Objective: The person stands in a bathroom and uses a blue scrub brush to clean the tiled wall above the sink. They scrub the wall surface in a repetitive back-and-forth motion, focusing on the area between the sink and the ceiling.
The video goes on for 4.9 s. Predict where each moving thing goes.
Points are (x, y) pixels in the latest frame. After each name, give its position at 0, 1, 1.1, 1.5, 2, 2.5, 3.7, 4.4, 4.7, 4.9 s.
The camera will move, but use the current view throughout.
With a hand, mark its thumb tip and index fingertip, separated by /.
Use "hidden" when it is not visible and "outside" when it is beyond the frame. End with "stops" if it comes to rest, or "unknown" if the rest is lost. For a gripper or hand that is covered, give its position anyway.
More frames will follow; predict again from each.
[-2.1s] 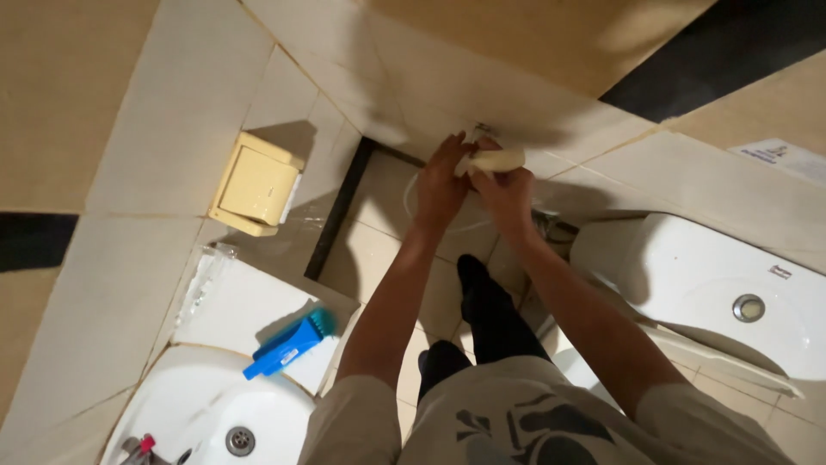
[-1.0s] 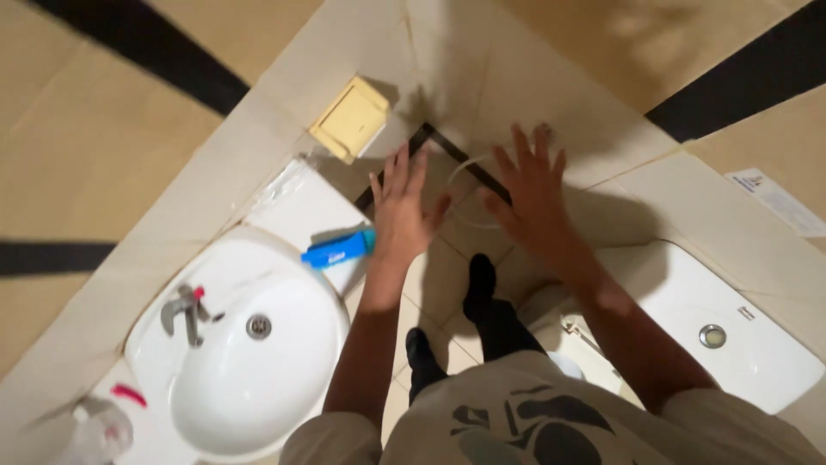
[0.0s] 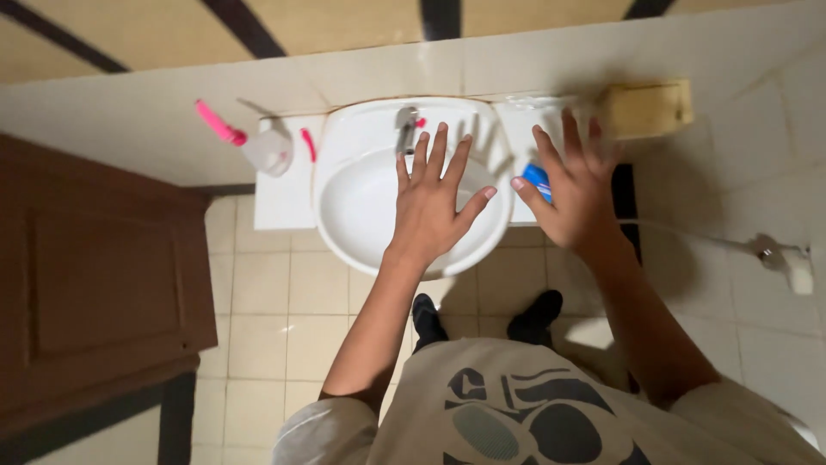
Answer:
blue scrub brush: (537, 182) (537, 182) (537, 182) (537, 182) (537, 182) (537, 182) (519, 158) (430, 146) (441, 127) (475, 100)
left hand: (493, 191)/(466, 137) (412, 220)/(374, 178) (426, 213)/(390, 170) (507, 197)/(487, 141) (543, 205)/(553, 155) (536, 197)/(552, 159) (501, 168)/(510, 145) (409, 170)/(416, 139) (418, 152)/(427, 124) (449, 127)/(461, 96)
right hand: (516, 184)/(538, 132) (443, 208)/(446, 154) (459, 204)/(468, 148) (536, 204)/(572, 139) (569, 211)/(607, 156) (556, 211)/(579, 164) (534, 175)/(530, 146) (456, 168)/(448, 137) (467, 147)/(460, 116) (500, 120)/(496, 87)

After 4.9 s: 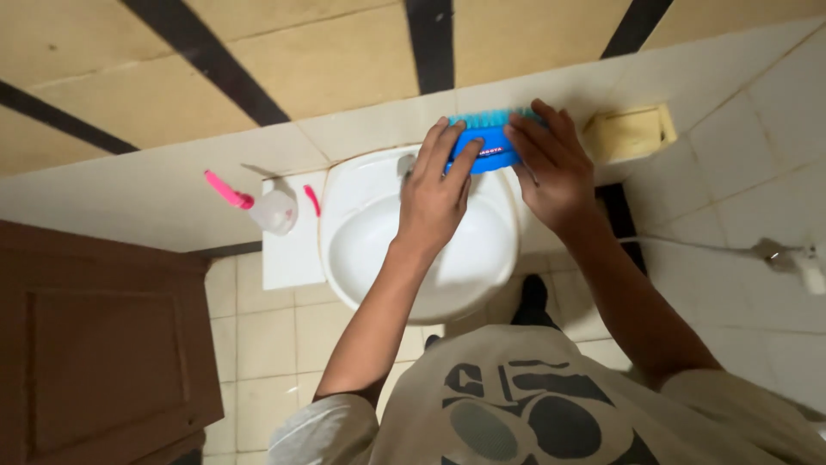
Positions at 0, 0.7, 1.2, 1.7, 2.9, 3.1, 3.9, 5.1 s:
blue scrub brush: (489, 142) (640, 20) outside outside outside outside outside outside
left hand: (467, 170)/(478, 140) (600, 65)/(623, 25) (617, 9)/outside outside (540, 5)/outside outside (542, 15)/outside (537, 30)/outside
right hand: (513, 158)/(509, 129) (645, 50)/(648, 13) (665, 1)/outside outside outside outside (595, 0)/outside (584, 21)/outside

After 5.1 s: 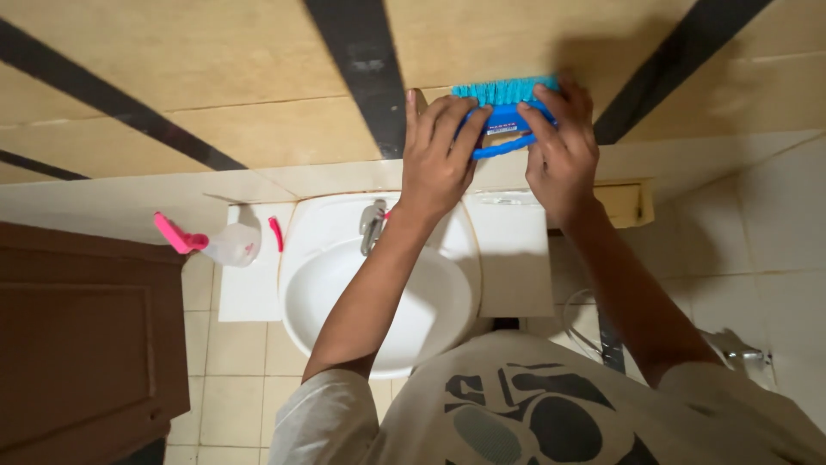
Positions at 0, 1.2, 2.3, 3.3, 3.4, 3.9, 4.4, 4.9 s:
blue scrub brush: (505, 116) (503, 115) (480, 127) (588, 126) (579, 129) (488, 137) (418, 148) (472, 149)
left hand: (486, 138)/(486, 106) (476, 137)/(485, 109) (466, 149)/(467, 119) (562, 148)/(582, 117) (553, 150)/(573, 120) (469, 154)/(475, 131) (407, 171)/(401, 142) (458, 165)/(457, 140)
right hand: (539, 131)/(524, 108) (542, 134)/(520, 110) (514, 148)/(494, 122) (606, 149)/(607, 121) (599, 151)/(599, 123) (514, 157)/(501, 132) (447, 168)/(427, 143) (496, 168)/(484, 143)

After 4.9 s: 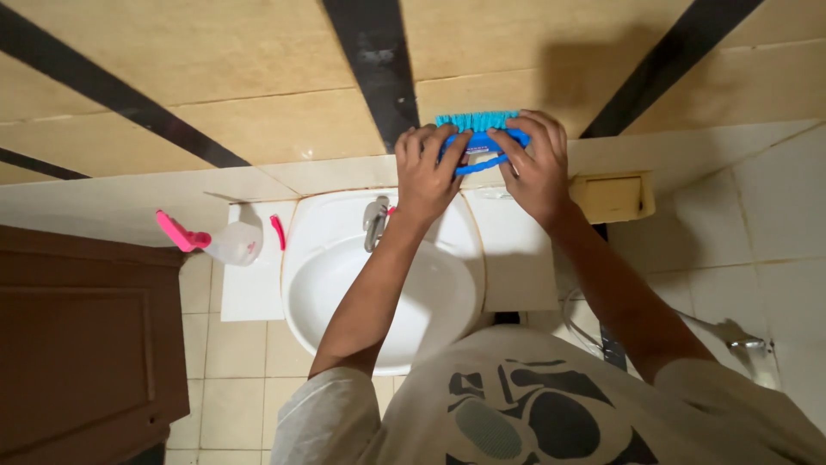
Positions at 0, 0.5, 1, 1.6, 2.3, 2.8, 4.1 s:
blue scrub brush: (480, 139) (557, 135) (581, 134) (577, 132) (581, 133) (549, 135) (482, 146)
left hand: (466, 156)/(467, 130) (533, 156)/(547, 126) (557, 160)/(572, 128) (562, 171)/(553, 137) (567, 170)/(564, 136) (536, 173)/(521, 131) (475, 183)/(464, 145)
right hand: (504, 158)/(493, 133) (577, 153)/(572, 128) (604, 155)/(628, 129) (590, 152)/(622, 125) (578, 165)/(610, 131) (551, 165)/(575, 135) (497, 172)/(490, 147)

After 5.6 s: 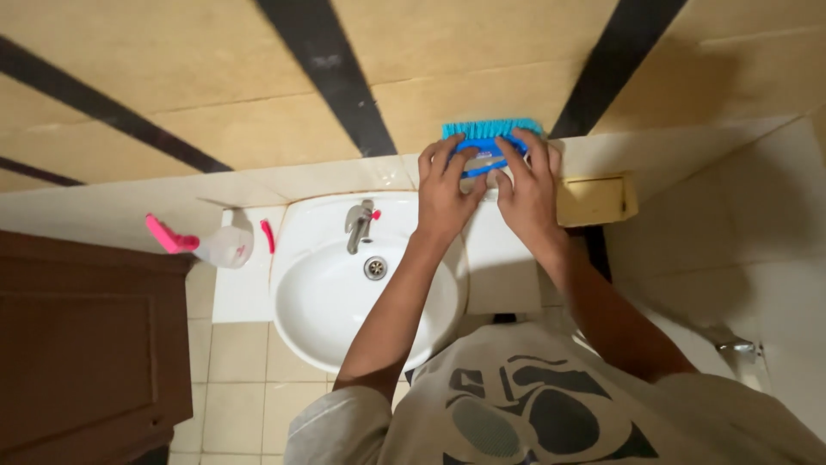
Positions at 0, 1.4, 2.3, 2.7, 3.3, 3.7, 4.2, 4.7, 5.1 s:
blue scrub brush: (488, 143) (287, 156) (338, 140) (367, 131) (351, 129) (282, 133) (225, 140) (205, 141) (239, 135)
left hand: (481, 177)/(476, 150) (289, 186)/(274, 170) (337, 170)/(326, 158) (367, 167)/(357, 155) (350, 165)/(337, 153) (284, 168)/(268, 156) (227, 173)/(209, 163) (210, 176)/(191, 165) (241, 172)/(223, 159)
right hand: (499, 173)/(498, 142) (310, 184)/(299, 153) (362, 166)/(358, 153) (388, 163)/(384, 148) (375, 158)/(369, 145) (307, 162)/(299, 151) (255, 169)/(243, 154) (236, 170)/(221, 157) (269, 167)/(257, 151)

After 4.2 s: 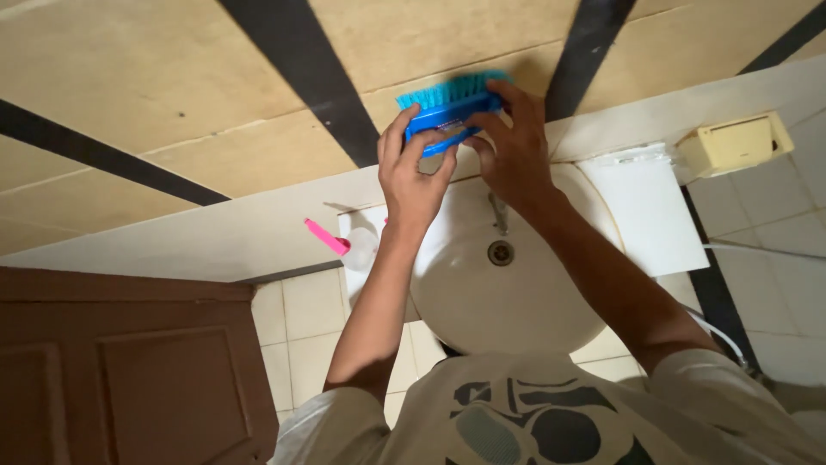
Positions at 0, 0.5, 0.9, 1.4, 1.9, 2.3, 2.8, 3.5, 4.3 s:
blue scrub brush: (450, 111) (429, 115) (470, 102) (544, 90) (552, 96) (518, 112) (472, 132) (458, 139) (521, 129)
left hand: (452, 148)/(440, 137) (431, 154)/(419, 142) (471, 142)/(460, 129) (543, 125)/(537, 114) (553, 130)/(549, 115) (514, 150)/(511, 134) (471, 170)/(459, 136) (457, 178)/(447, 145) (520, 164)/(516, 138)
right hand: (472, 141)/(473, 122) (453, 145)/(450, 129) (490, 136)/(491, 117) (556, 122)/(564, 103) (565, 128)/(574, 109) (537, 145)/(535, 117) (495, 162)/(484, 127) (477, 172)/(466, 137) (531, 160)/(531, 126)

